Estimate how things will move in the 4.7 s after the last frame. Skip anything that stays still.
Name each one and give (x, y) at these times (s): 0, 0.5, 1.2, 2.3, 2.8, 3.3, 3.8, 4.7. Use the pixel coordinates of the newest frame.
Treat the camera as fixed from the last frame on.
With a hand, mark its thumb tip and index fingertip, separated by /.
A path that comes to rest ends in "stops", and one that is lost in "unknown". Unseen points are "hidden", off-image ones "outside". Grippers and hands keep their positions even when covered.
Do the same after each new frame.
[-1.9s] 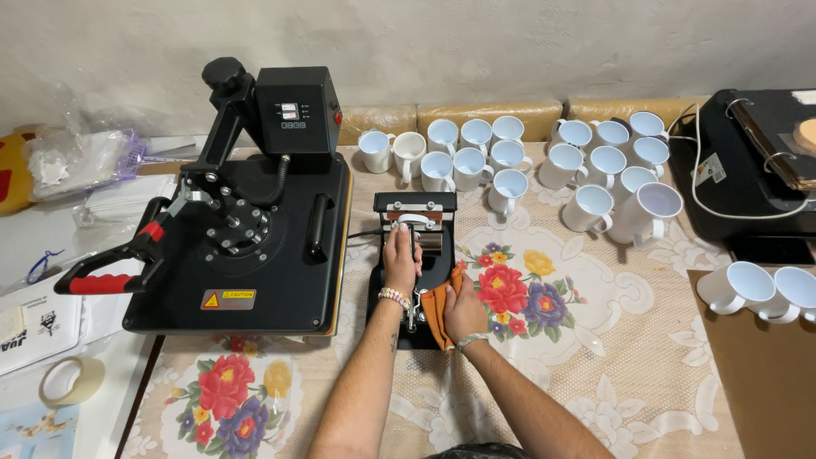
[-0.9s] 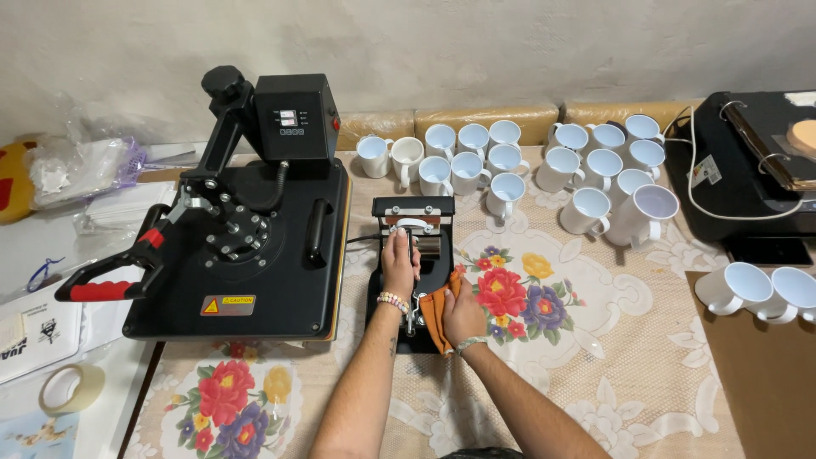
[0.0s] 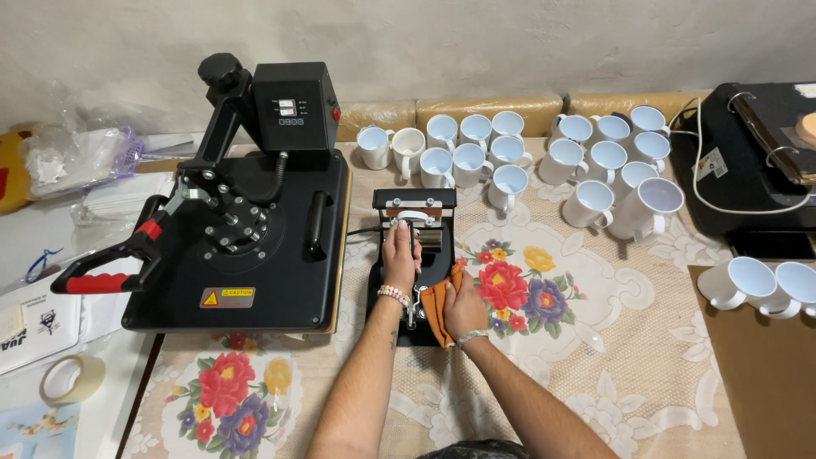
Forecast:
orange cloth: (436, 305) (436, 305) (439, 306) (435, 310) (437, 300) (445, 314) (456, 306) (473, 292)
left hand: (400, 222)/(416, 236) (401, 222)/(416, 236) (401, 220)/(416, 235) (402, 228)/(408, 240) (393, 224)/(407, 241) (402, 223)/(412, 244) (455, 310)/(431, 274) (457, 276)/(454, 293)
right hand: (446, 284)/(458, 272) (447, 284)/(459, 272) (448, 281)/(461, 271) (448, 285)/(460, 272) (445, 274)/(457, 263) (436, 357)/(469, 309) (474, 331)/(473, 317) (514, 277)/(514, 258)

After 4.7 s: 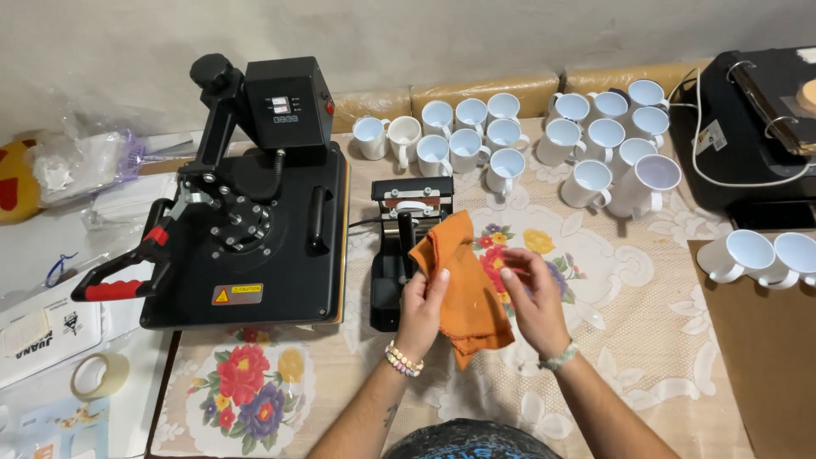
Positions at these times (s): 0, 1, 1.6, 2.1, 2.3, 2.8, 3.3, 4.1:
orange cloth: (464, 288) (491, 315) (519, 308) (529, 245) (507, 210) (425, 220) (423, 220) (464, 234)
mug press lever with black grip: (407, 240) (407, 240) (407, 240) (404, 232) (405, 234) (407, 235) (404, 264) (416, 361)
left hand: (448, 273)/(446, 289) (429, 269)/(436, 276) (485, 295)/(473, 264) (417, 225)/(395, 211) (417, 208)/(422, 226) (416, 216)/(421, 238) (418, 251)/(421, 266) (444, 408)/(424, 417)
right hand: (504, 271)/(505, 251) (531, 285)/(517, 272) (555, 256)/(532, 258) (517, 217)/(513, 217) (487, 195)/(486, 194) (410, 218)/(412, 208) (409, 218)/(410, 208) (457, 225)/(464, 219)

